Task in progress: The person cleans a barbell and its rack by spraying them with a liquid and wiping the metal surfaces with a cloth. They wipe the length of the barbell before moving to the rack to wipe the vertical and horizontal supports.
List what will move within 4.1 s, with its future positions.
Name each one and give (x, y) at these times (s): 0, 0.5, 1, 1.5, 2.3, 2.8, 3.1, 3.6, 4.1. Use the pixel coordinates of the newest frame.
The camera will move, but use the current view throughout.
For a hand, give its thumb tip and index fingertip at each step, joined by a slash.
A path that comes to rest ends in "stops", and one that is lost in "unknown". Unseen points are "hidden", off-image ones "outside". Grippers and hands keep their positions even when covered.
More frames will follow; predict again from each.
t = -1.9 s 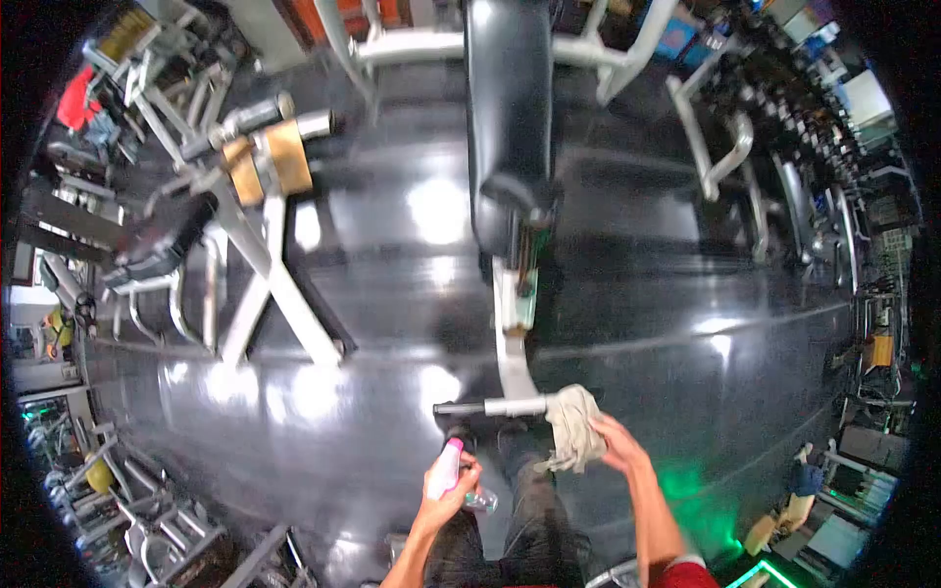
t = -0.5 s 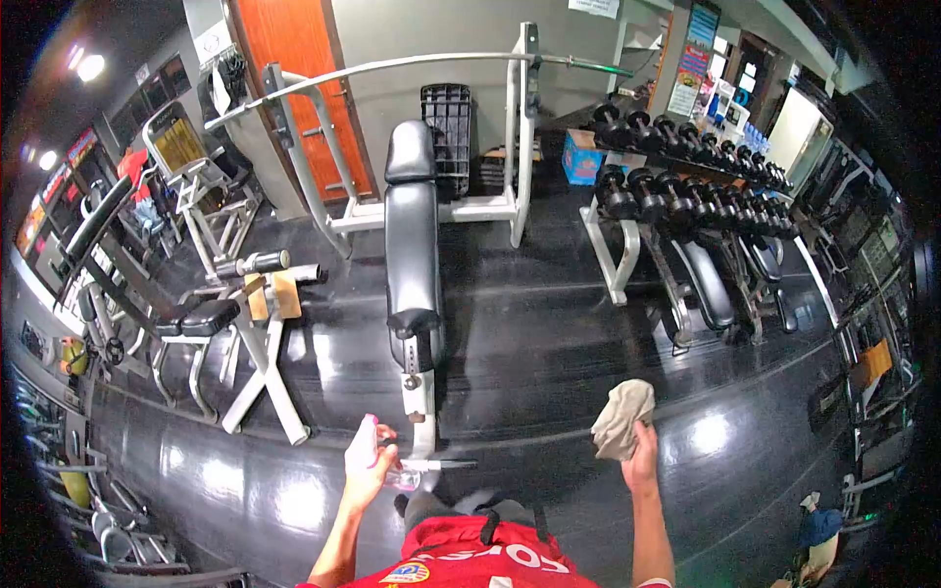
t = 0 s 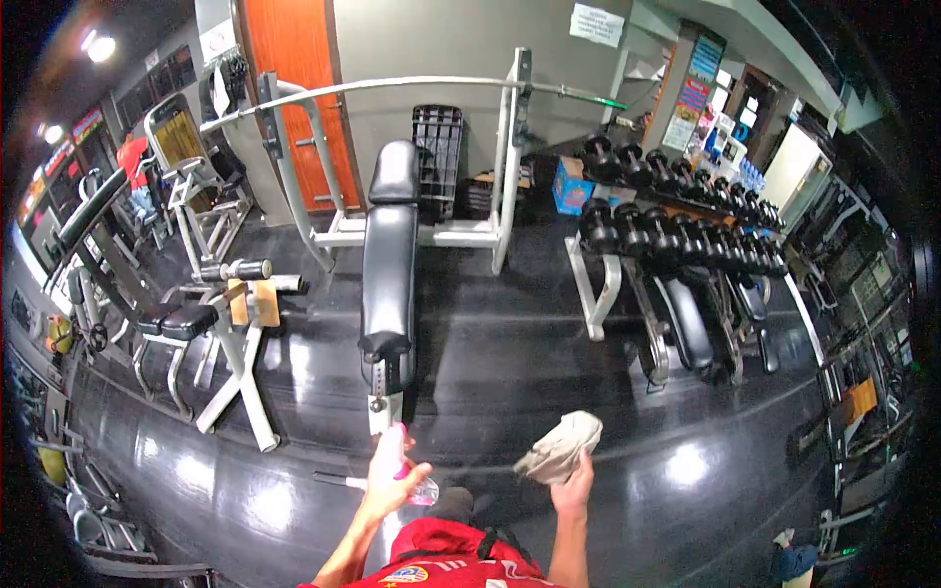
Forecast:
clear spray bottle with pink nozzle: (403, 466) (446, 367) (470, 282) (464, 226) (399, 171) (389, 127) (395, 117) stops
beige cleaning cloth: (562, 448) (562, 350) (546, 272) (531, 205) (465, 185) (462, 166) (461, 149) stops
left hand: (426, 466)/(408, 435) (462, 366)/(450, 333) (480, 280)/(473, 255) (474, 223)/(466, 214) (406, 167)/(404, 164) (394, 123)/(387, 116) (401, 114)/(395, 107) (403, 111)/(396, 105) (405, 109)/(400, 101)
right hand: (587, 449)/(575, 432) (586, 345)/(570, 335) (570, 266)/(550, 265) (546, 194)/(525, 200) (477, 176)/(467, 181) (471, 157)/(462, 161) (473, 141)/(465, 143) stops

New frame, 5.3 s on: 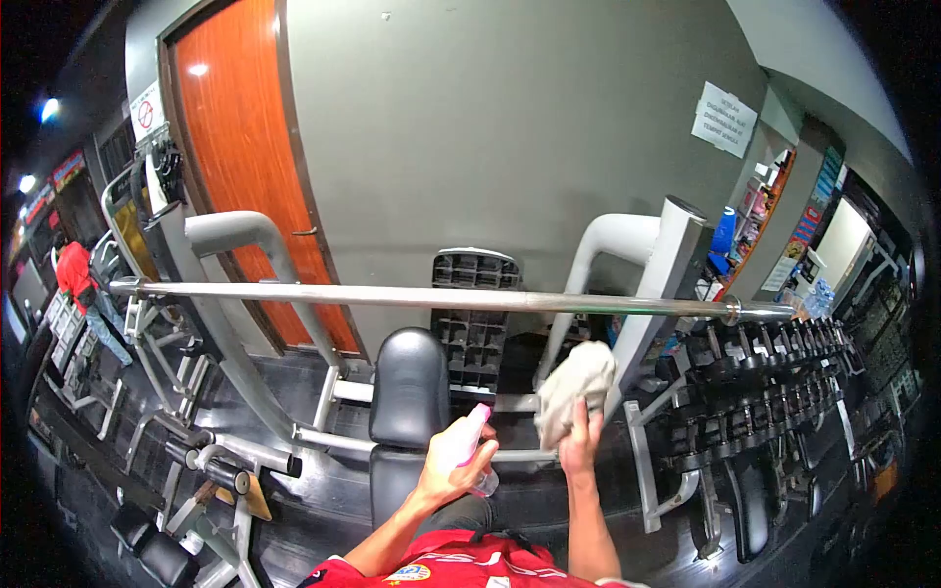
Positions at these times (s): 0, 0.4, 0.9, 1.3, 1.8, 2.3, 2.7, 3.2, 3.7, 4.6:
clear spray bottle with pink nozzle: (472, 451) (427, 455) (433, 450) (421, 444) (411, 452) (396, 460) (397, 457) (413, 445) (407, 446) (395, 452)
beige cleaning cloth: (573, 390) (404, 295) (518, 304) (624, 297) (428, 297) (433, 337) (516, 336) (611, 353) (579, 300) (564, 312)
left hand: (493, 446)/(489, 412) (445, 448)/(440, 430) (451, 442)/(448, 431) (445, 440)/(443, 434) (429, 445)/(426, 434) (412, 453)/(408, 445) (416, 452)/(414, 444) (433, 441)/(431, 432) (426, 442)/(424, 430) (410, 446)/(407, 435)
right hand: (580, 401)/(579, 384) (406, 311)/(395, 288) (540, 323)/(531, 297) (638, 312)/(638, 284) (417, 318)/(406, 293) (462, 322)/(438, 319) (547, 321)/(529, 311) (639, 351)/(630, 336) (573, 279)/(581, 288) (590, 304)/(584, 286)

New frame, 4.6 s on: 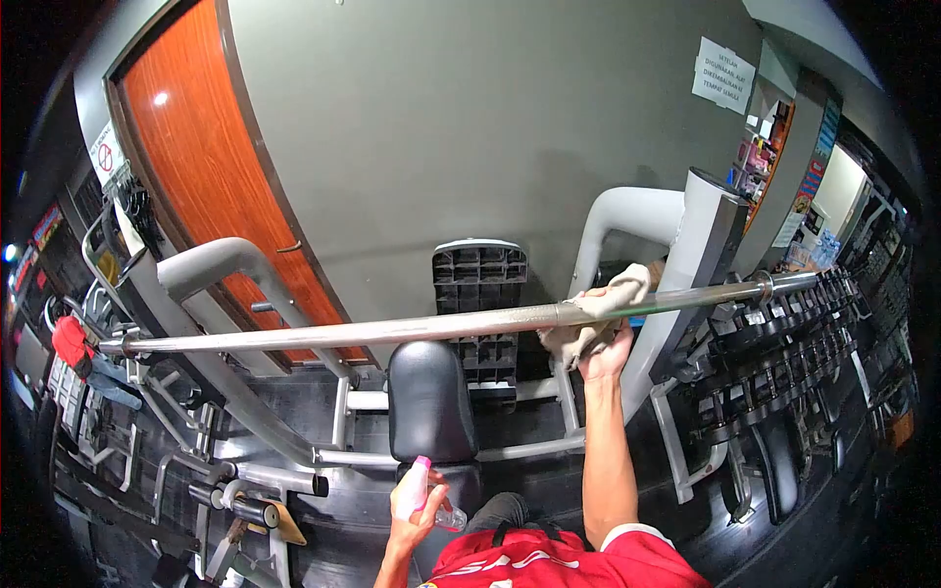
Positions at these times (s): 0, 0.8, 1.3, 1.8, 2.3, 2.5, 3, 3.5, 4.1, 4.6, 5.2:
clear spray bottle with pink nozzle: (428, 495) (437, 491) (444, 490) (439, 490) (432, 494) (424, 496) (426, 497) (424, 498) (436, 497) (453, 498) (445, 506)
beige cleaning cloth: (595, 316) (562, 316) (556, 381) (554, 310) (554, 298) (580, 286) (394, 341) (503, 368) (589, 326) (489, 376) (424, 331)
left hand: (444, 487)/(438, 475) (454, 481)/(448, 470) (461, 482)/(454, 468) (456, 481)/(451, 472) (448, 484)/(439, 464) (439, 489)/(428, 466) (442, 488)/(435, 475) (441, 492)/(434, 477) (454, 490)/(448, 478) (469, 491)/(464, 476) (463, 497)/(455, 485)
right hand: (623, 303)/(616, 286) (593, 301)/(574, 283) (589, 383)/(578, 364) (556, 334)/(565, 286) (554, 311)/(552, 285) (573, 296)/(587, 277) (398, 372)/(377, 340) (516, 378)/(511, 360) (603, 326)/(619, 321) (511, 379)/(494, 375) (437, 350)/(412, 319)

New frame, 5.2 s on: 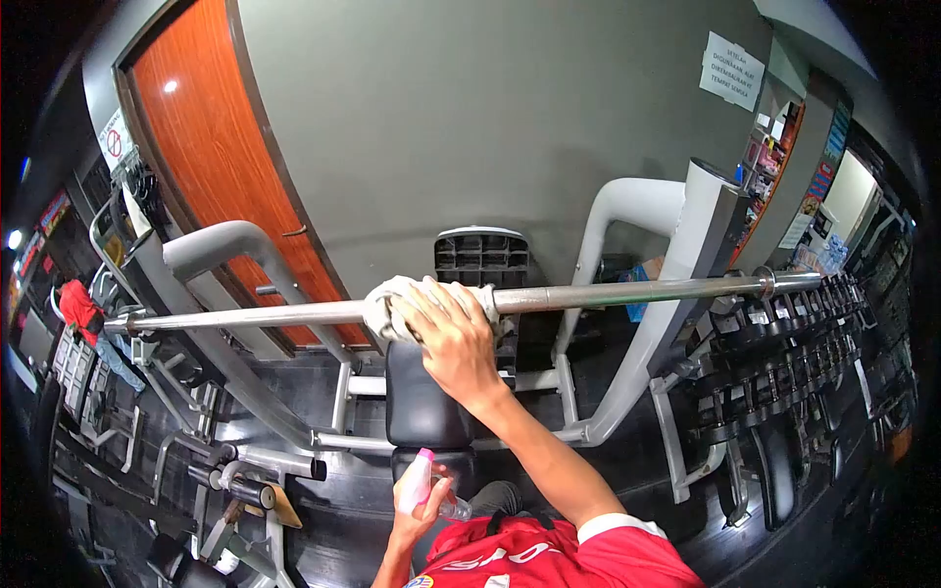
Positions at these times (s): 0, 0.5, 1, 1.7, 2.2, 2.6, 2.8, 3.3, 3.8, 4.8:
clear spray bottle with pink nozzle: (431, 488) (435, 486) (432, 485) (465, 476) (475, 474) (491, 465) (513, 452) (606, 400) (605, 418) (546, 438)
beige cleaning cloth: (415, 309) (453, 371) (548, 347) (611, 293) (657, 323) (588, 322) (599, 404) (697, 442) (714, 294) (695, 280)
left hand: (449, 480)/(442, 468) (452, 478)/(447, 469) (448, 478)/(443, 469) (485, 470)/(482, 460) (495, 467)/(491, 456) (509, 457)/(506, 449) (534, 444)/(531, 438) (628, 388)/(629, 373) (626, 417)/(625, 406) (568, 433)/(566, 426)
right hand: (426, 329)/(403, 297) (478, 336)/(456, 340) (584, 319)/(562, 316) (611, 322)/(614, 284) (666, 338)/(670, 316) (593, 350)/(592, 322) (623, 397)/(614, 393) (728, 441)/(719, 429) (700, 313)/(715, 293) (685, 304)/(691, 279)

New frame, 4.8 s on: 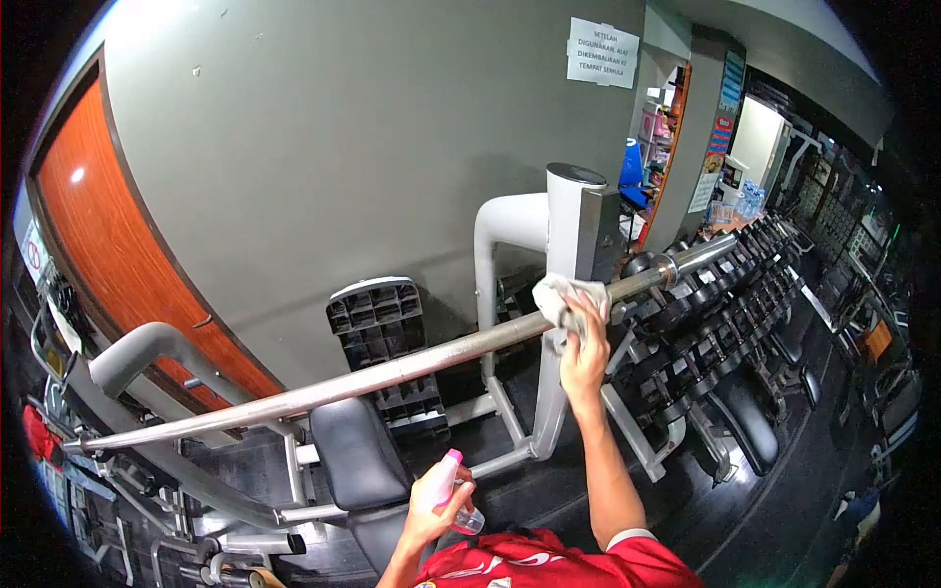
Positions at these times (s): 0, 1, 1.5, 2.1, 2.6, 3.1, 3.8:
clear spray bottle with pink nozzle: (448, 494) (431, 521) (446, 536) (432, 571) (427, 581) (422, 583) (420, 574)
beige cleaning cloth: (569, 301) (609, 330) (515, 405) (550, 360) (553, 317) (572, 345) (526, 368)
left hand: (469, 486)/(466, 478) (448, 511)/(443, 501) (465, 528)/(459, 517) (445, 564)/(441, 557) (442, 574)/(438, 566) (434, 576)/(430, 566) (437, 567)/(433, 558)
right hand: (564, 329)/(563, 302) (605, 338)/(608, 320) (538, 382)/(534, 379) (582, 361)/(575, 345) (552, 341)/(557, 312) (575, 352)/(576, 333) (566, 354)/(561, 331)

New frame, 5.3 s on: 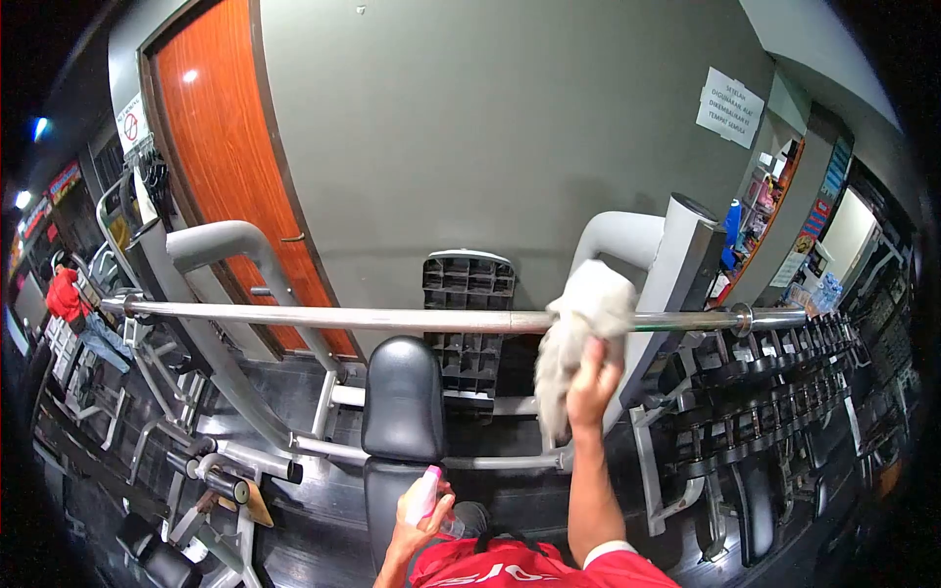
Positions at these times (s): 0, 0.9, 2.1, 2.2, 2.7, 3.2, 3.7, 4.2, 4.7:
clear spray bottle with pink nozzle: (429, 503) (437, 547) (481, 580) (482, 569) (476, 510) (511, 503) (474, 447) (476, 442) (476, 513)
beige cleaning cloth: (585, 331) (537, 515) (536, 560) (530, 555) (554, 515) (566, 518) (512, 459) (501, 463) (456, 463)
left hand: (451, 497)/(446, 486) (456, 543)/(438, 528) (488, 573)/(476, 558) (485, 556)/(482, 557) (476, 495)/(475, 501) (518, 498)/(513, 499) (483, 445)/(481, 443) (485, 441)/(483, 435) (479, 512)/(478, 508)
right hand: (590, 336)/(586, 314) (567, 495)/(542, 491) (552, 545)/(537, 548) (547, 540)/(534, 544) (566, 504)/(560, 507) (580, 506)/(575, 509) (507, 465)/(508, 461) (502, 472)/(495, 463) (452, 471)/(442, 462)

